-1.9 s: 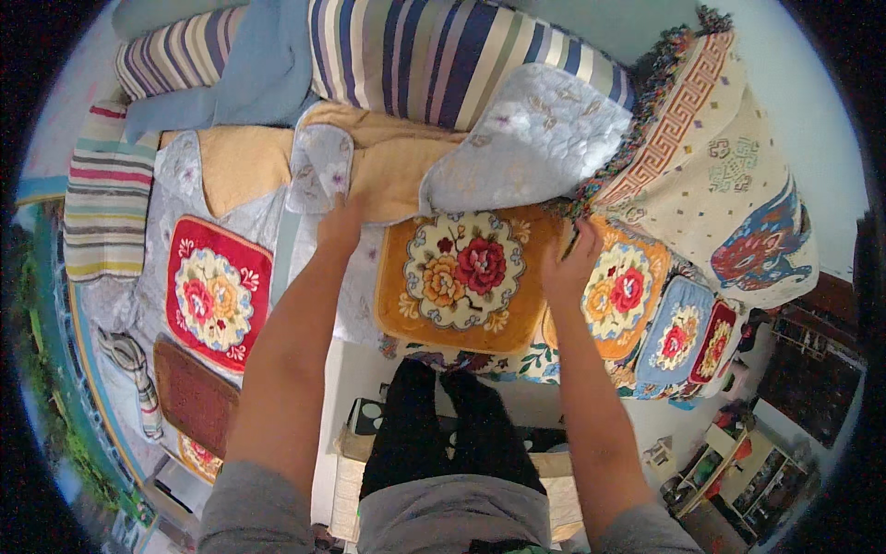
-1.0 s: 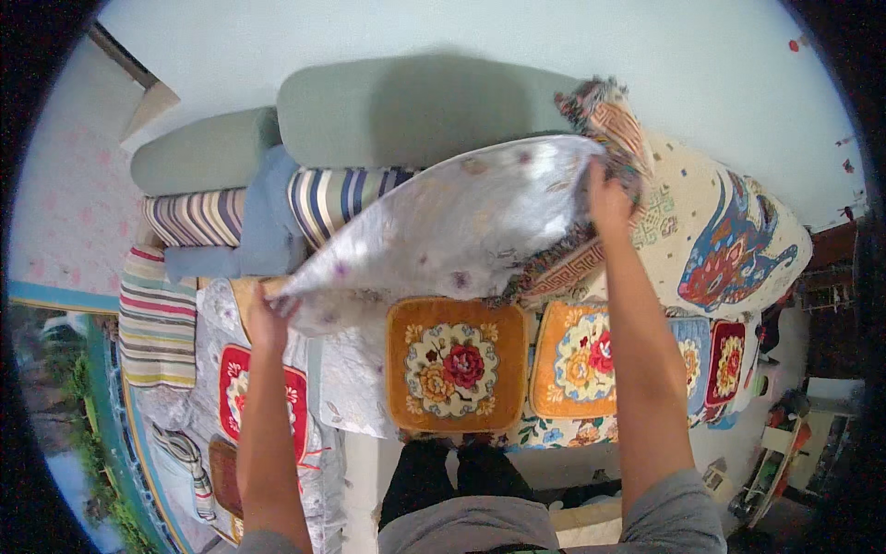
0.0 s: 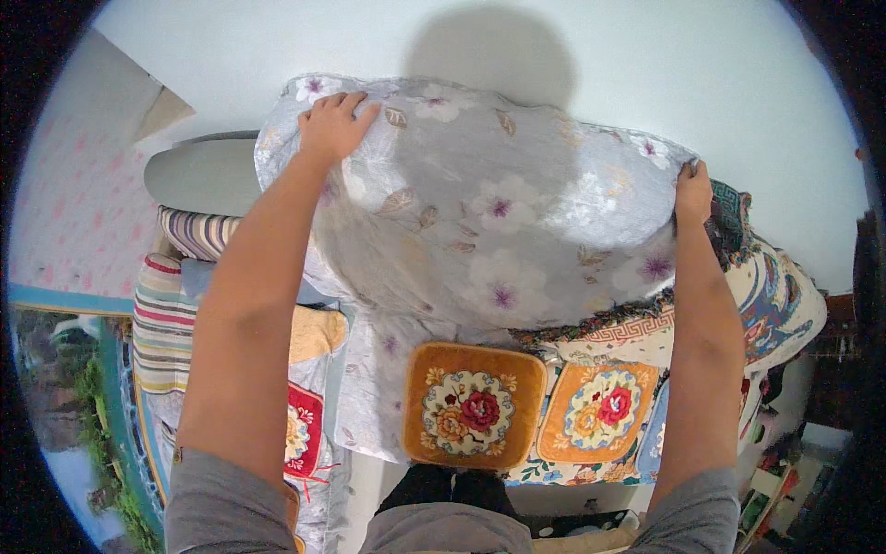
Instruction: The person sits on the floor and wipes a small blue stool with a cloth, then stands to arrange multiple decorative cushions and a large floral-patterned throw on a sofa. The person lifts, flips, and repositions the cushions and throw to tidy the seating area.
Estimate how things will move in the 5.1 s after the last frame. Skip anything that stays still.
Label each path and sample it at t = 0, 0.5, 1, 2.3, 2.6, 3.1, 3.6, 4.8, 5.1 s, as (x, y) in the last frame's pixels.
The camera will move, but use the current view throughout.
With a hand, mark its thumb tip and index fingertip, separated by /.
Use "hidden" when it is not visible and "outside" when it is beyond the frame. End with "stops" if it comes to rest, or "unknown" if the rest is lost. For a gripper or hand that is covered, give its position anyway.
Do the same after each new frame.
beige fringed elephant throw: (720, 298) (720, 298) (732, 309) (700, 309) (682, 296) (693, 291) (700, 297) (665, 308) (654, 314)
left hand: (371, 109)/(359, 99) (333, 100)/(334, 107) (488, 197)/(489, 148) (529, 170)/(513, 118) (522, 169)/(508, 119) (552, 107)/(545, 101) (635, 156)/(603, 136) (383, 447)/(373, 447) (396, 450)/(393, 448)
right hand: (683, 164)/(691, 164) (666, 176)/(671, 174) (719, 213)/(745, 212) (659, 186)/(669, 183) (681, 239)/(700, 224) (675, 224)/(688, 210) (677, 234)/(689, 219) (601, 347)/(597, 347) (581, 319)/(570, 308)

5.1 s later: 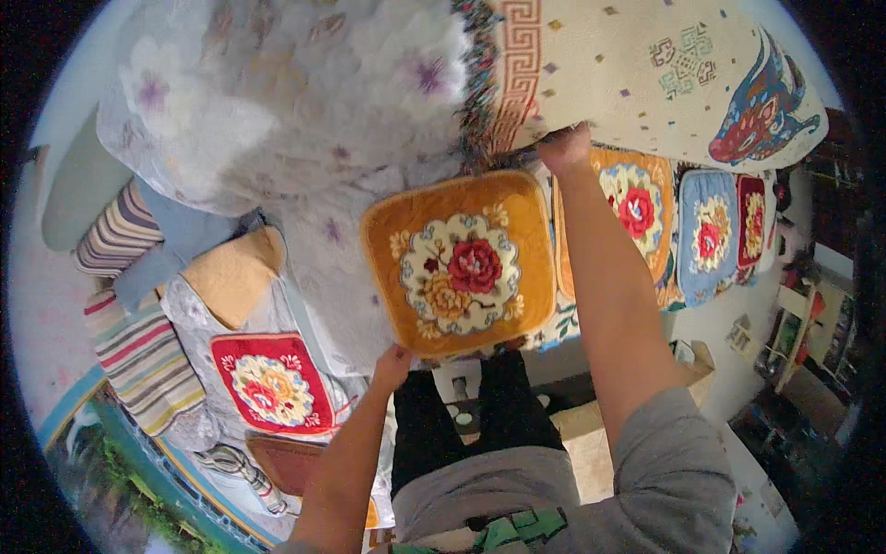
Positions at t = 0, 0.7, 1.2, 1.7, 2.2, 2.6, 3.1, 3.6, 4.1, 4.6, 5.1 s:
grey floral quilted sofa cover: (305, 138) (305, 138) (345, 176) (312, 177) (285, 158) (292, 162) stops
beige fringed elephant throw: (664, 83) (625, 145) stops
mustard floral seat cushion: (460, 270) (460, 270) (460, 270) (460, 270) (441, 255) (448, 296) (615, 232) stops
cream throw with colorful flowers: (565, 325) (565, 325) (565, 325) (565, 325) (565, 325) (565, 325) (499, 273) (506, 284) (481, 277) (493, 268) (488, 264)
left hand: (408, 352)/(404, 351) (293, 221)/(292, 221) (289, 194)/(280, 192) (290, 206)/(282, 208) (271, 204)/(263, 190) (331, 257)/(321, 240) (416, 243)/(400, 227) (384, 293)/(381, 293) (319, 196)/(314, 181) (350, 184)/(349, 178) (351, 185)/(338, 176)
right hand: (569, 116)/(549, 108) (500, 220)/(507, 204) (481, 156)/(505, 152) (512, 203)/(531, 195) (515, 238)/(532, 233) (547, 324)/(561, 305) (534, 296)/(542, 285) (419, 345)/(427, 340) (381, 306)/(388, 302) (411, 354)/(418, 348) (406, 349)/(407, 345)

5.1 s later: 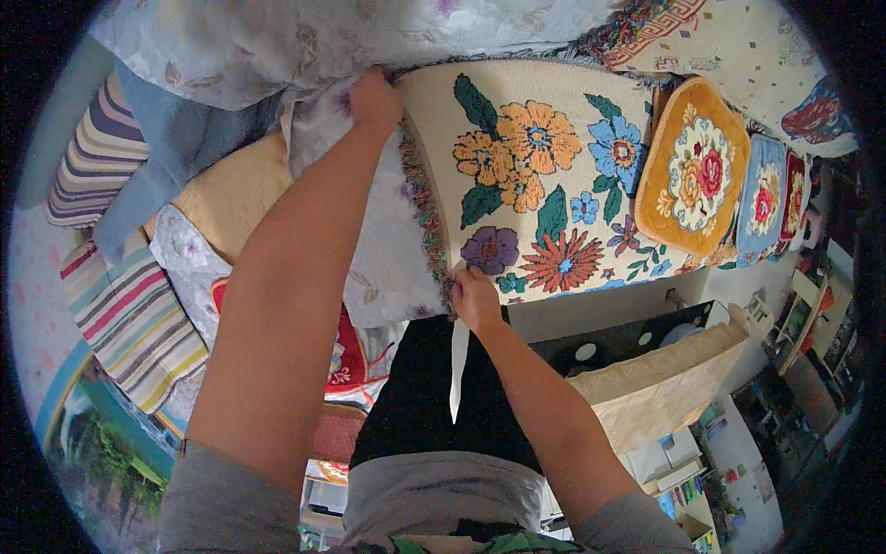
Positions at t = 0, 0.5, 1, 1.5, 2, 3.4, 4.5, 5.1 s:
mustard floral seat cushion: (696, 170) (696, 170) (696, 170) (702, 172) (727, 189) (537, 179) (605, 202) (606, 215)
light orange floral seat cushion: (702, 156) (702, 156) (702, 156) (702, 156) (702, 156) (698, 180) (711, 199) (711, 199)
cream throw with colorful flowers: (561, 187) (565, 196) (563, 192) (558, 186) (628, 265) stops
left hand: (404, 77)/(384, 69) (329, 125)/(323, 96) (410, 93)/(393, 80) (394, 92)/(378, 79) (571, 66)/(554, 49) (430, 92)/(414, 86) (449, 183)/(437, 165) (453, 243)/(474, 193)
right hand: (460, 284)/(462, 279) (456, 292)/(459, 283) (605, 182)/(623, 177) (643, 193)/(655, 192) (667, 244)/(671, 242) (692, 247)/(689, 249) (622, 255)/(619, 255) (598, 254)/(613, 268)

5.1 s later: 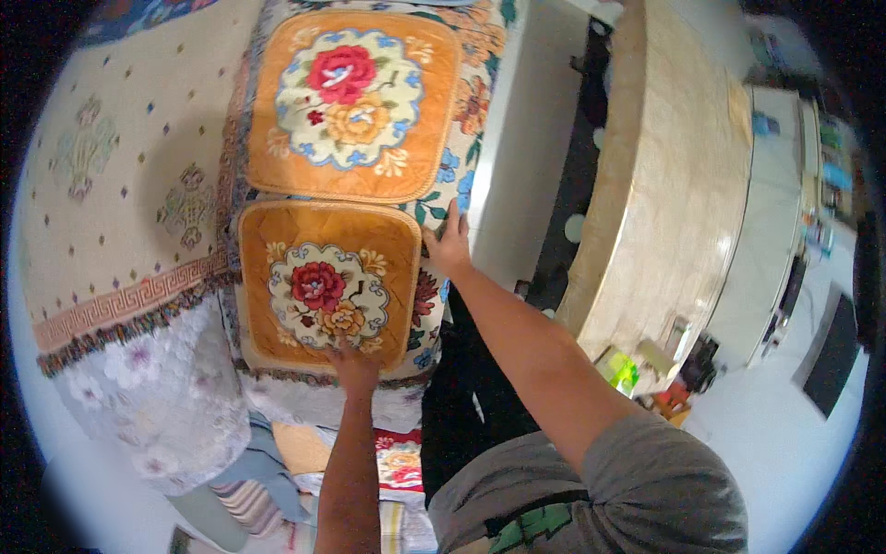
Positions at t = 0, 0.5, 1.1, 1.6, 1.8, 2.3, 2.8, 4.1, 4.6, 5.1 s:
blue blanket: (263, 464) (263, 464) (263, 464) (263, 464) (263, 464) (263, 464) (263, 464) (278, 488) (259, 456) (253, 482)
left hand: (372, 353)/(336, 330) (355, 342)/(328, 309) (375, 360)/(375, 325) (437, 389)/(435, 377) (426, 421)/(424, 413) (448, 462)/(446, 460) (368, 453)/(370, 447) (379, 483)/(385, 479) (298, 438)/(301, 433) (267, 471)/(267, 461)
right hand: (426, 230)/(460, 202) (410, 330)/(412, 313) (441, 381)/(437, 380) (476, 380)/(469, 377) (490, 367)/(486, 362) (493, 357)/(498, 351) (383, 354)/(391, 344) (192, 456)/(182, 448) (171, 435)/(166, 434) (156, 465)/(150, 467)

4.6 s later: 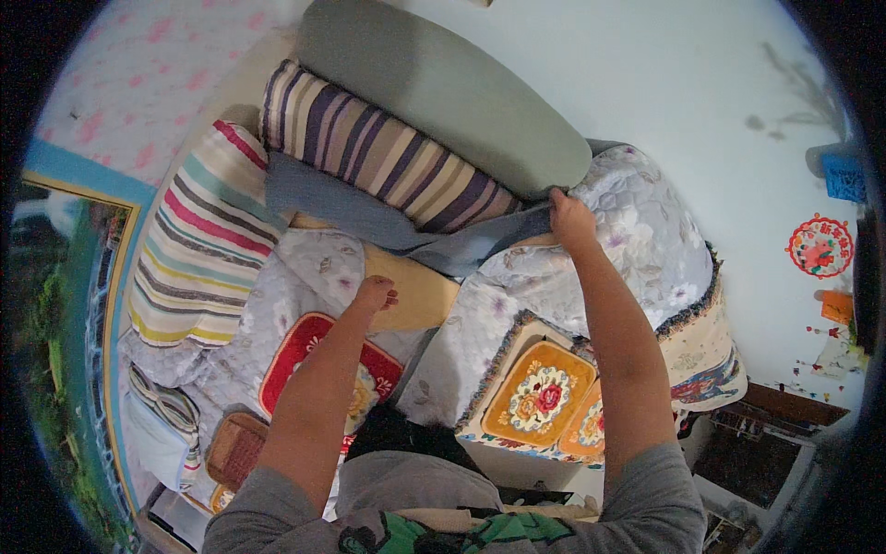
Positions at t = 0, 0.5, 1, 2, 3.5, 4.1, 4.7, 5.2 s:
grey floral quilted sofa cover: (595, 270) (595, 270) (604, 261) (595, 257) (548, 280) stops
blue blanket: (422, 242) (416, 227) (428, 234) (430, 232) (442, 203) (437, 122) (409, 115) (403, 126)
left hand: (391, 280)/(391, 283) (371, 211)/(382, 220) (384, 235)/(389, 244) (368, 243)/(373, 246) (258, 158)/(274, 151) (390, 15)/outside outside (275, 97)/(262, 78)
right hand: (557, 208)/(557, 195) (581, 178)/(585, 161) (642, 206)/(647, 193) (616, 166)/(622, 166) (607, 180)/(611, 173) (556, 128)/(571, 118) (536, 110)/(546, 104) (541, 107)/(548, 94)

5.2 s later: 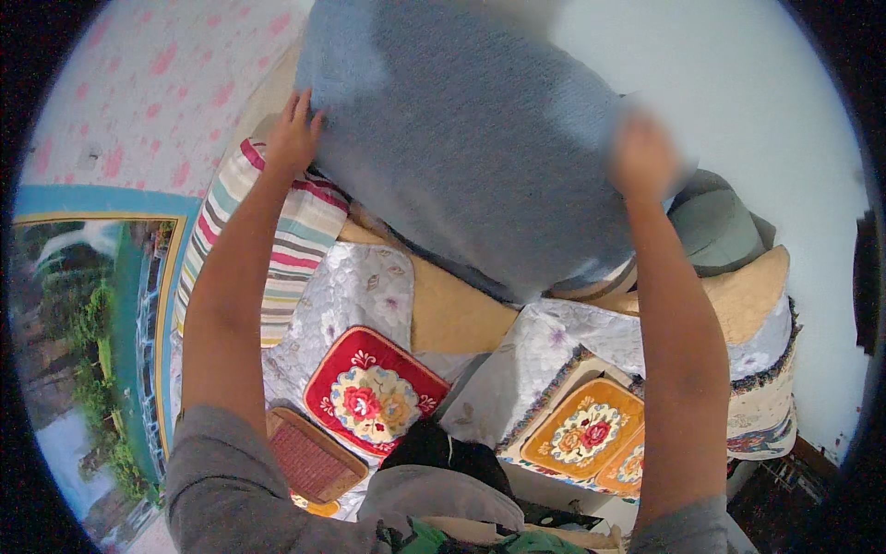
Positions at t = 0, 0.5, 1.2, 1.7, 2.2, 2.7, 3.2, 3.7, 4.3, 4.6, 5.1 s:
blue blanket: (464, 145) (465, 155) (476, 154) (576, 162) hidden hidden hidden hidden hidden hidden hidden
grey floral quilted sofa cover: (408, 302) (402, 295) (405, 282) (381, 224) (452, 222) (457, 188) (445, 179) (456, 169) (480, 198) (487, 214) (473, 244)
left hand: (319, 113)/(304, 92) (306, 229)/(303, 214) (356, 223)/(352, 210) (227, 7)/(221, 26) (260, 15)/(268, 36) (399, 36)/(389, 7) (310, 43)/(304, 50) outside/(307, 3) (493, 40)/(479, 2) (430, 152)/(415, 128) (487, 308)/(456, 290)
right hand: (628, 126)/(636, 109) (627, 127)/(636, 105) (633, 122)/(643, 113) (482, 263)/(508, 208) (707, 174)/(714, 180) (599, 121)/(618, 107) (614, 118)/(626, 110) (644, 109)/(655, 110) (618, 89)/(628, 81) (598, 95)/(617, 80) (626, 82)/(634, 72)

